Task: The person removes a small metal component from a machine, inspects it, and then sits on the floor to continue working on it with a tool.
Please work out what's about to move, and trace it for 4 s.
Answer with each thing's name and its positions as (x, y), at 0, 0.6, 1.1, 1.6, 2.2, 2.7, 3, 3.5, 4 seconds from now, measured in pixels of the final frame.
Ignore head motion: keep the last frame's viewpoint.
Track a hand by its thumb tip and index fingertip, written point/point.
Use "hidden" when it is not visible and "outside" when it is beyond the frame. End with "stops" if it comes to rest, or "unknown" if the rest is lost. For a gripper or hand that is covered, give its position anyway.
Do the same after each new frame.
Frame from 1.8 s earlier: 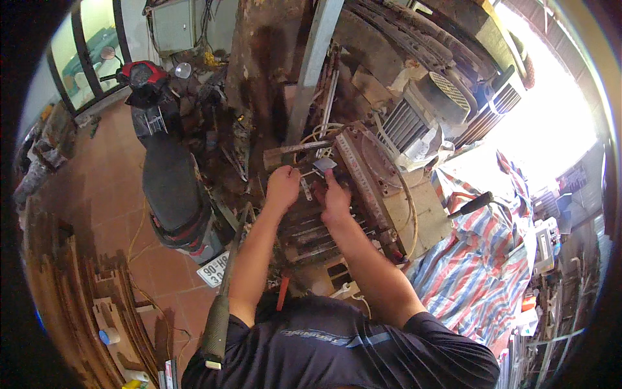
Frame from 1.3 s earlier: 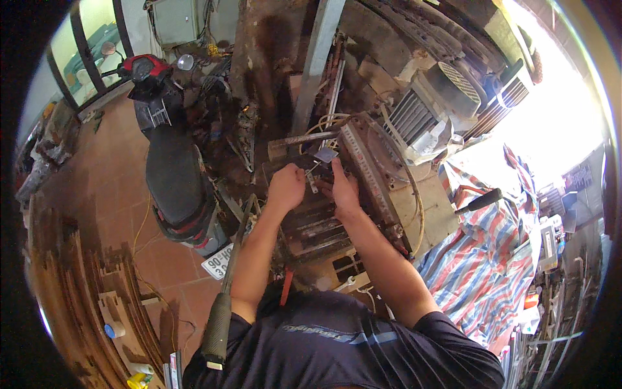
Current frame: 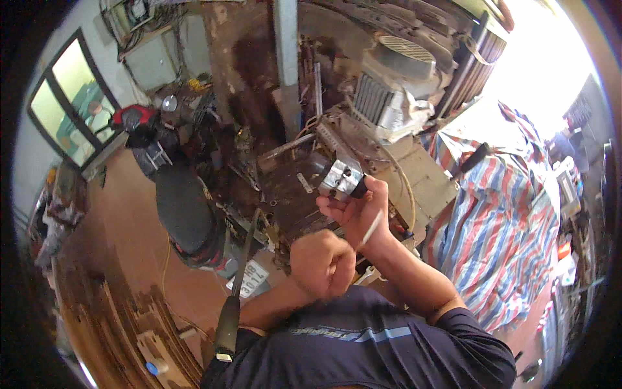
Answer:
metal block with black knob and cylindrical tip: (342, 181) (399, 239) (395, 222) (394, 237) (416, 245) (382, 268) (374, 282) (352, 253) (328, 244)
left hand: (349, 250)/(344, 250) (326, 243)/(332, 252) (341, 237)/(346, 239) (360, 255)/(346, 247) (378, 256)/(372, 235) (386, 304)/(385, 242) (376, 307)/(380, 256) (353, 278)/(350, 236) (296, 236)/(329, 231)
right hand: (370, 175)/(332, 173) (431, 241)/(393, 223) (421, 228)/(387, 220) (420, 245)/(384, 232) (441, 251)/(405, 232) (412, 280)/(397, 259) (391, 305)/(391, 273) (384, 282)/(382, 244) (453, 237)/(451, 228)

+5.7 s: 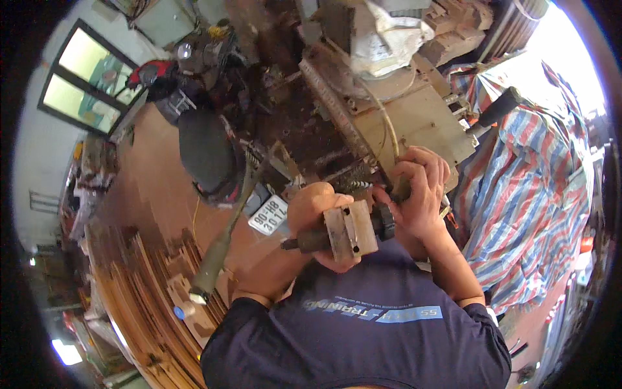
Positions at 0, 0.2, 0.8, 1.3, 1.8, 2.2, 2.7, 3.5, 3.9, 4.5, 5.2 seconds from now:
metal block with black knob and cylindrical tip: (349, 231) (326, 239) (261, 310) (255, 298) (252, 303) (260, 295) (281, 286) (296, 294) (303, 288) (308, 292) (305, 298)
left hand: (356, 255)/(339, 204) (322, 270)/(310, 220) (246, 316)/(264, 307) (242, 301)/(261, 301) (239, 304)/(255, 308) (246, 294)/(262, 299) (268, 285)/(287, 286) (286, 296)/(302, 293) (291, 292)/(303, 286) (298, 299)/(316, 292) (296, 305)/(314, 297)
right hand: (381, 189)/(396, 167) (388, 174)/(404, 155) (386, 172)/(404, 168) (382, 172)/(397, 170) (392, 175)/(409, 168) (394, 243)/(396, 238) (425, 202)/(423, 196) (400, 204)/(395, 192) (391, 225)/(387, 207) (389, 229)/(391, 209) (371, 219)/(372, 216)

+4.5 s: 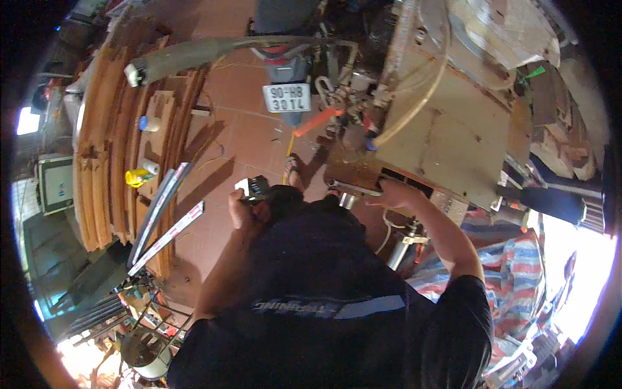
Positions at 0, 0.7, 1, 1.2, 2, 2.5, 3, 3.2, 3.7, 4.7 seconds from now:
metal block with black knob and cylindrical tip: (253, 189) (245, 191) (240, 187) (239, 175) (298, 162) (316, 159) (317, 154) (315, 154) stops
left hand: (239, 187)/(259, 195) (232, 190)/(253, 198) (226, 183)/(243, 190) (227, 172)/(237, 183) (254, 135)/(253, 138) (319, 162)/(317, 158) (320, 156)/(318, 146) (319, 150)/(319, 139) (315, 156)/(319, 150) (313, 155)/(313, 150)
right hand: (366, 207)/(382, 193) (361, 184)/(363, 182) (362, 185)/(360, 180) (365, 190)/(367, 177) (366, 206)/(376, 199) (396, 251)/(407, 242) (415, 305)/(424, 297) (415, 299)/(425, 295) (349, 245)/(354, 245) (326, 163)/(336, 165)

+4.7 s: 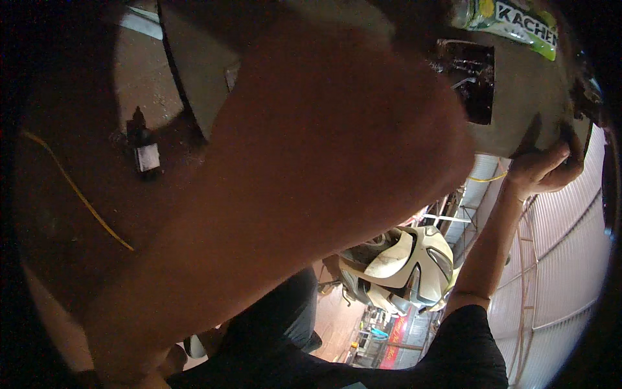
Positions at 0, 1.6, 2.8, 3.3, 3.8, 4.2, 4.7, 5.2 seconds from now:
metal block with black knob and cylindrical tip: (146, 156) (146, 156) (146, 156) (154, 145) (153, 148) (142, 172) (126, 224) (117, 324)
long slim metal tool: hidden (153, 134) (53, 140) stops
left hand: (389, 125)/(374, 102) (160, 171)/(151, 179) (122, 147)/(123, 127) (162, 151)/(134, 138) (149, 167)/(138, 148) (146, 170)/(134, 149) (134, 166)/(127, 149) (99, 255)/(97, 231)

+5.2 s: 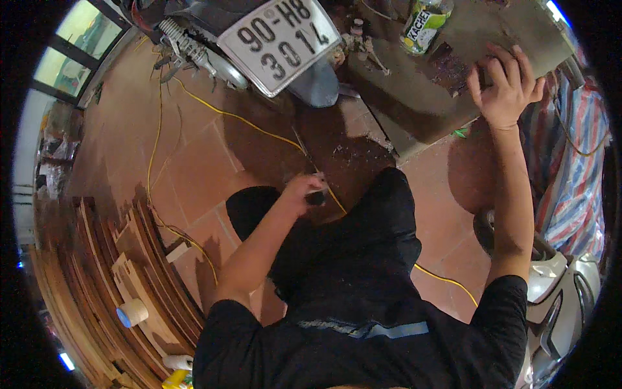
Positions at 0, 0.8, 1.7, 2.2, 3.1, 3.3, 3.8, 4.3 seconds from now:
metal block with black knob and cylindrical tip: (315, 191) (324, 185) (357, 176) (354, 179) (357, 177) (361, 180) (366, 183) (359, 182)
left hand: (320, 182)/(322, 177) (305, 166)/(310, 163) (340, 174)/(350, 158) (351, 181)/(352, 162) (358, 179)/(355, 162) (363, 185)/(358, 167) (368, 190)/(362, 168) (356, 184)/(354, 166)
right hand: (475, 63)/(485, 64) (346, 190)/(334, 198) (352, 194)/(365, 171) (380, 174)/(353, 177) (370, 187)/(375, 163) (379, 184)/(383, 166) (370, 192)/(370, 178) (375, 181)/(374, 168)

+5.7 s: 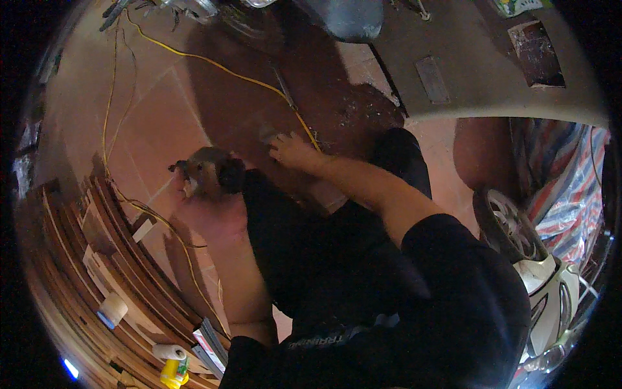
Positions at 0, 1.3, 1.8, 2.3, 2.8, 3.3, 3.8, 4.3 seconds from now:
metal block with black knob and cylindrical tip: (207, 172) (214, 224) (218, 170) (240, 158) (248, 139) (304, 145) (358, 172) (362, 163)
small square metal nut: hidden (289, 162) (289, 162) (297, 146) (307, 129) (365, 159) (385, 169) (392, 158)
left hand: (176, 172)/(192, 155) (184, 236)/(196, 209) (188, 165)/(197, 157) (209, 149)/(218, 140) (221, 142)/(229, 125) (308, 160)/(287, 116) (362, 180)/(350, 140) (364, 170)/(350, 138)
right hand: (282, 158)/(276, 152) (349, 69)/(351, 58) (322, 107)/(327, 104) (307, 159)/(306, 150) (311, 131)/(310, 122) (366, 153)/(363, 131) (379, 164)/(384, 152) (391, 155)/(384, 144)

